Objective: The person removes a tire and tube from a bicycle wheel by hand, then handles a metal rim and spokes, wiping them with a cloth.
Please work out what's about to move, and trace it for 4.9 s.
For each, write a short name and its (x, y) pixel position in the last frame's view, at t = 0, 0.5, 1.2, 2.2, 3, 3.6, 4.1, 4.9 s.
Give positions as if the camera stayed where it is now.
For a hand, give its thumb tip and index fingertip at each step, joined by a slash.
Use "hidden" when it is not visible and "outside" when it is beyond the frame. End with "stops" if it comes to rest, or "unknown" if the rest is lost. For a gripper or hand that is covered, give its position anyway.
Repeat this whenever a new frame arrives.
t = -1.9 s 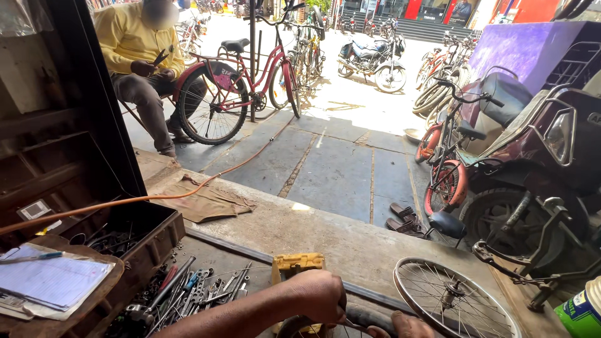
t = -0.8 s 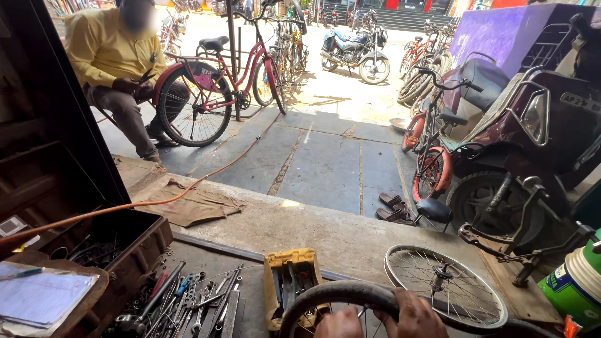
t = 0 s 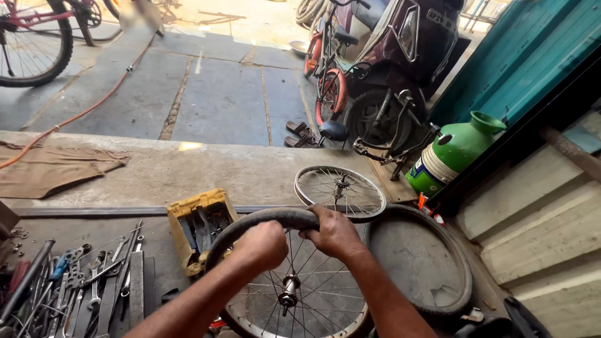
rusty spoked bicycle wheel rim: (291, 284) (286, 283) (288, 284) (288, 275) (265, 274) (265, 273) (268, 262) (265, 259)
thin worn tire with brown sidewall: (289, 280) (289, 280) (291, 282) (289, 269) (263, 269) (263, 268) (266, 257) (265, 255)
left hand: (275, 240)/(274, 244) (282, 230)/(279, 230) (293, 235)/(286, 229) (308, 228)/(301, 220) (272, 219)/(263, 220) (272, 218)/(263, 218) (273, 218)/(265, 216) (271, 222)/(260, 220)
right hand: (298, 234)/(311, 214) (298, 230)/(306, 214) (303, 227)/(307, 206) (315, 221)/(320, 200) (301, 213)/(296, 197) (287, 209)/(292, 191) (302, 210)/(296, 198) (308, 217)/(307, 201)

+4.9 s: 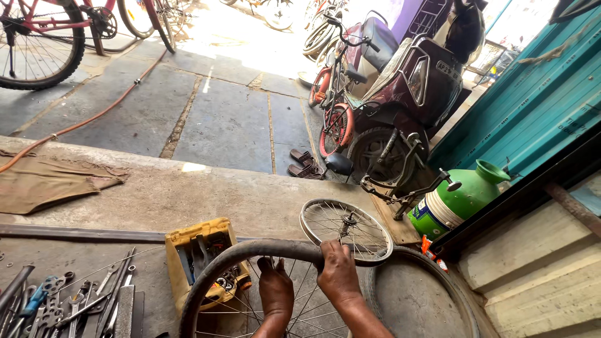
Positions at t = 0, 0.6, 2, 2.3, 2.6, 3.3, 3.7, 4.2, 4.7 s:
rusty spoked bicycle wheel rim: (272, 305) (271, 301) (279, 297) (289, 308) (312, 306) (333, 337) (333, 334) (335, 334) (320, 325)
thin worn tire with brown sidewall: (272, 300) (271, 294) (276, 287) (282, 295) (319, 310) (340, 335) (339, 330) (339, 329) (329, 328)
left hand: (280, 262)/(269, 259) (280, 265)/(269, 264) (275, 317)/(274, 306) (274, 313)/(271, 299) (301, 296)/(288, 285) (371, 303)/(352, 295) (379, 307)/(355, 297) (391, 319)/(368, 305) outside
right hand: (321, 262)/(321, 244) (329, 271)/(333, 253) (337, 267)/(346, 250) (343, 286)/(345, 268) (345, 283)/(340, 264) (381, 305)/(375, 314) (389, 302)/(375, 311) (404, 312)/(395, 315) (384, 326)/(388, 307)

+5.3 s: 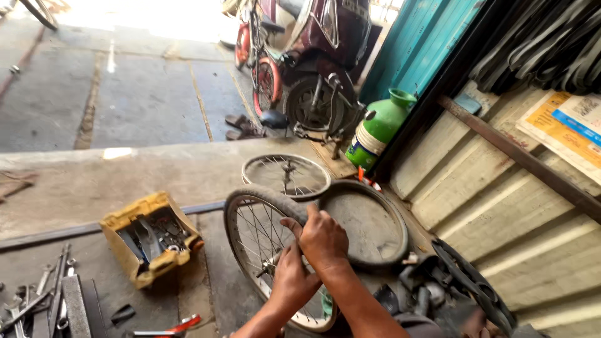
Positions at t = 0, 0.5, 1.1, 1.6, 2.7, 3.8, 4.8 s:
rusty spoked bicycle wheel rim: (277, 263) (284, 255) (292, 254) (294, 262) (268, 244) (278, 239) (281, 240)
thin worn tire with brown sidewall: (282, 259) (291, 251) (295, 252) (325, 251) (476, 176) (443, 241) (502, 284)
left hand: (326, 268)/(306, 242) (335, 252)/(313, 232) (353, 257)/(342, 251) (346, 264)/(331, 271) (265, 236)/(264, 236) (279, 247)/(283, 247) (292, 233)/(278, 232)
right hand: (281, 220)/(311, 208) (296, 217)/(323, 212) (292, 210)/(321, 203) (333, 201)/(345, 205) (517, 199)/(541, 200) (495, 278)/(513, 265) (373, 257)/(380, 248)

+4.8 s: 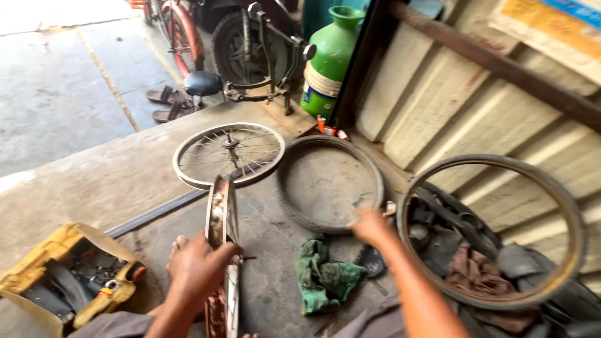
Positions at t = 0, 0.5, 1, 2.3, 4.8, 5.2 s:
rusty spoked bicycle wheel rim: (224, 258) (212, 241) (221, 246) (235, 262) (179, 252) (200, 246)
thick treaded black tire: (330, 184) (326, 187) (362, 169) (330, 230) (254, 228) (323, 202)
left hand: (235, 247)/(220, 247) (207, 237)/(212, 241) (226, 234)/(226, 245) (259, 242)/(241, 240) (152, 253)/(143, 216) (173, 208)/(179, 219)
right hand: (349, 224)/(356, 211) (309, 240)/(313, 226) (361, 196)/(372, 169) (412, 221)/(400, 221) (369, 187)/(362, 205) (425, 172)/(433, 163)

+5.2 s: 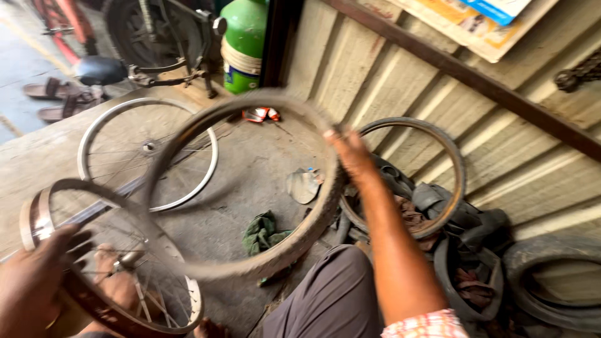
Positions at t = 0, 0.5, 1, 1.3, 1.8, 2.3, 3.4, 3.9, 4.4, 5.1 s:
rusty spoked bicycle wheel rim: (117, 261) (155, 256) (152, 266) (159, 265) (141, 285) (145, 295) (123, 293) (162, 279) (165, 287) (155, 291)
thick treaded black tire: (242, 183) (309, 121) (325, 111) (332, 118) stops
left hand: (67, 229)/(83, 238) (157, 241)/(148, 265) (156, 241)/(147, 265) (160, 237)/(160, 249) (123, 271)/(113, 282) (139, 296)/(106, 286) (139, 317)/(123, 290) (114, 300)/(98, 279) (158, 318)/(125, 307) (118, 299)/(130, 314)
right hand: (325, 134)/(334, 125) (320, 148)/(346, 129) (338, 148)/(362, 135) (304, 192)/(315, 179) (231, 264)/(228, 247) (196, 238)/(198, 223) (138, 231)/(149, 223) (174, 298)/(175, 263) (174, 292)/(183, 279) (166, 270)/(170, 275)

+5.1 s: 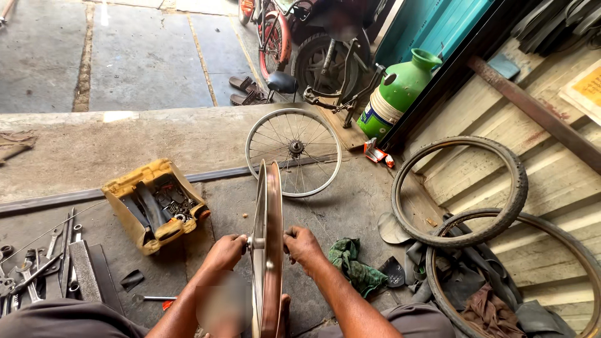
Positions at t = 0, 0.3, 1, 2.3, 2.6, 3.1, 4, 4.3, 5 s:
rusty spoked bicycle wheel rim: (268, 246) (268, 247) (267, 248) (251, 242) (261, 227) (250, 226) (251, 238) (253, 241) (255, 242)
scrap of rusty rim tape: hidden hidden hidden hidden hidden (263, 192) (271, 193) (349, 141) hidden
left hand: (244, 236)/(243, 252) (244, 238)/(246, 253) (245, 240)/(245, 256) (248, 231)/(237, 216) (268, 243)/(258, 226) (268, 269)/(253, 238) (274, 293)/(259, 253) (271, 297)/(261, 257) (282, 300)/(269, 261)
right hand: (283, 235)/(283, 241) (284, 237)/(284, 242) (283, 239)/(284, 244) (284, 248)/(281, 253) (290, 240)/(289, 236) (268, 237)/(275, 211) (280, 193)/(278, 192) (347, 149)/(346, 147) (289, 192)/(288, 182)

